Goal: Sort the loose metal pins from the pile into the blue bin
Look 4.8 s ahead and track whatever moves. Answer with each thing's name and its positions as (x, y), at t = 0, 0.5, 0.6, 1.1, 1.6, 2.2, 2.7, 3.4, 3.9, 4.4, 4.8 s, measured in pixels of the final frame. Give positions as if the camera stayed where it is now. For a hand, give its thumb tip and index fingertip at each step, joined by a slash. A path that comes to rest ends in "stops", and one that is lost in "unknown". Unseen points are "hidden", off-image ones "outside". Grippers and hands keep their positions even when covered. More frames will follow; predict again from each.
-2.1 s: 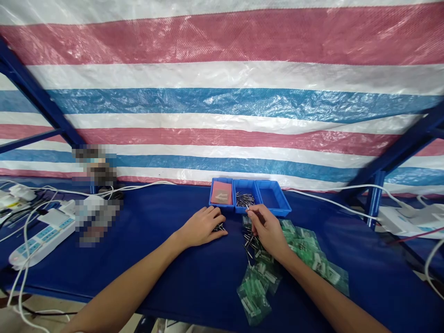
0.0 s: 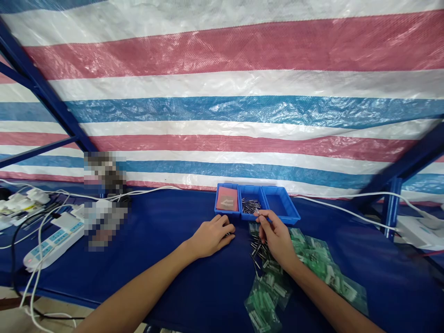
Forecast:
small metal pin: (256, 212) (256, 212) (256, 213) (258, 214) (257, 215) (255, 215) (257, 211) (255, 214) (259, 212) (248, 220) (252, 217)
right hand: (259, 215)/(254, 215) (260, 215)/(255, 215) (259, 215)/(255, 215) (261, 215)/(256, 215) (258, 217)/(259, 218) (257, 218)/(252, 220) (258, 216)/(256, 217) (256, 217)/(252, 219) (260, 214)/(256, 216) (250, 223)/(253, 225) (254, 218)/(251, 225)

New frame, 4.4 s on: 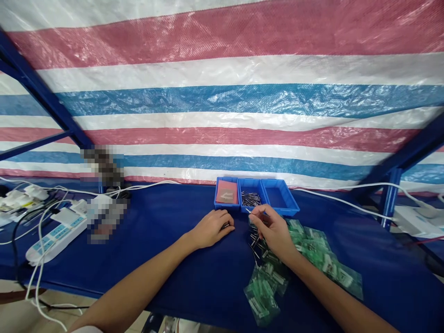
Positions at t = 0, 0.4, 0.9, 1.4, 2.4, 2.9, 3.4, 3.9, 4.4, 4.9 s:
right hand: (250, 215)/(253, 217) (254, 210)/(251, 216) (251, 212)/(253, 214) (252, 211)/(256, 214) (252, 214)/(254, 216) (253, 212)/(252, 217) (257, 208)/(258, 221) (256, 207)/(257, 220) (254, 213)/(253, 214) (255, 209)/(251, 214)

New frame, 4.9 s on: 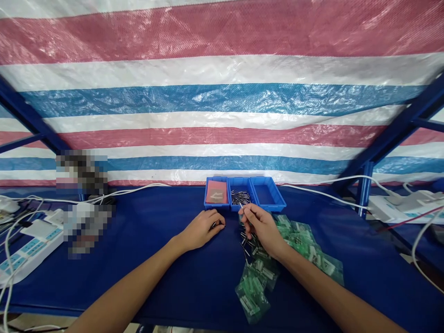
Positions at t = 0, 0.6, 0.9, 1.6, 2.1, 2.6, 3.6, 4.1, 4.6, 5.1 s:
small metal pin: (242, 207) (237, 211) (235, 214) (244, 204) (242, 211) (241, 207) (240, 210) (245, 205) (226, 227) (227, 226)
right hand: (244, 208)/(241, 214) (242, 215)/(241, 217) (241, 216)/(239, 218) (245, 207)/(243, 209) (242, 213)/(246, 216) (243, 210)/(242, 213) (241, 212)/(244, 215) (248, 204)/(244, 206) (232, 228)/(230, 231) (232, 232)/(228, 234)

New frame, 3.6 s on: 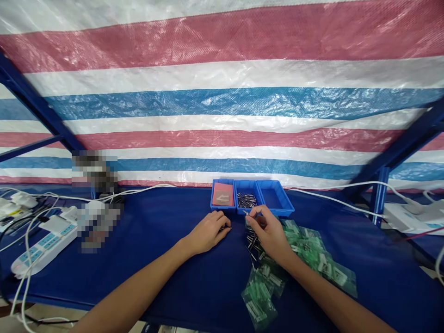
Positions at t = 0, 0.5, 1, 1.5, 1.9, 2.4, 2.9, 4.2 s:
small metal pin: (247, 214) (252, 208) (232, 230) (233, 229) (234, 229) (235, 230) (235, 226) (247, 217)
right hand: (248, 216)/(251, 219) (255, 207)/(250, 210) (238, 231)/(236, 234) (238, 235)/(234, 237) (239, 233)/(237, 235) (240, 230)/(240, 233) (243, 224)/(242, 228) (249, 217)/(248, 222)

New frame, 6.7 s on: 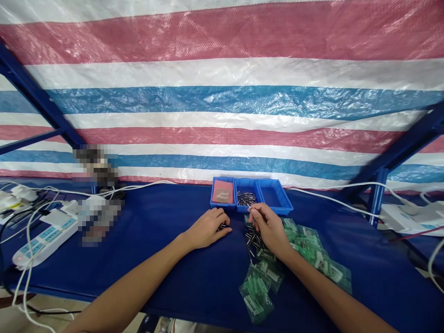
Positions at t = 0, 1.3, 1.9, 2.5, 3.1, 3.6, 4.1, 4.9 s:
small metal pin: (250, 208) (253, 207) (248, 210) (254, 205) (257, 204) (256, 206) (237, 225) (232, 224)
left hand: (232, 230)/(229, 227) (233, 231)/(229, 227) (233, 231)/(229, 226) (233, 231)/(229, 226) (234, 236)/(229, 225) (226, 241)/(222, 223) (232, 231)/(229, 225) (231, 228)/(230, 225)
right hand: (254, 209)/(249, 211) (256, 206)/(251, 209) (250, 211)/(251, 212) (256, 205)/(252, 210) (260, 202)/(255, 205) (258, 205)/(252, 209) (241, 223)/(239, 225) (238, 224)/(237, 228)

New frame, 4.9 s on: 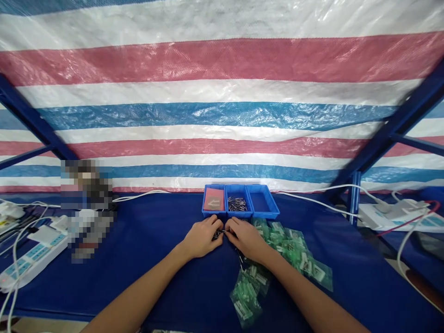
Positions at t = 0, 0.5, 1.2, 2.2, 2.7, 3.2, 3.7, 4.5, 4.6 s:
small metal pin: (223, 231) (225, 233) (225, 233) (226, 226) (231, 219) (233, 220) stops
left hand: (222, 235)/(221, 232) (222, 234)/(222, 232) (223, 234)/(221, 234) (221, 233)/(220, 233) (225, 237)/(224, 233) (227, 241)/(232, 237) (224, 237)/(223, 236) stops
right hand: (229, 231)/(228, 235) (230, 233)/(230, 235) (230, 231)/(229, 236) (233, 226)/(232, 231) (237, 222)/(236, 226) (239, 220)/(238, 225) (240, 220)/(239, 224) (239, 220)/(243, 226) (239, 220)/(244, 227)

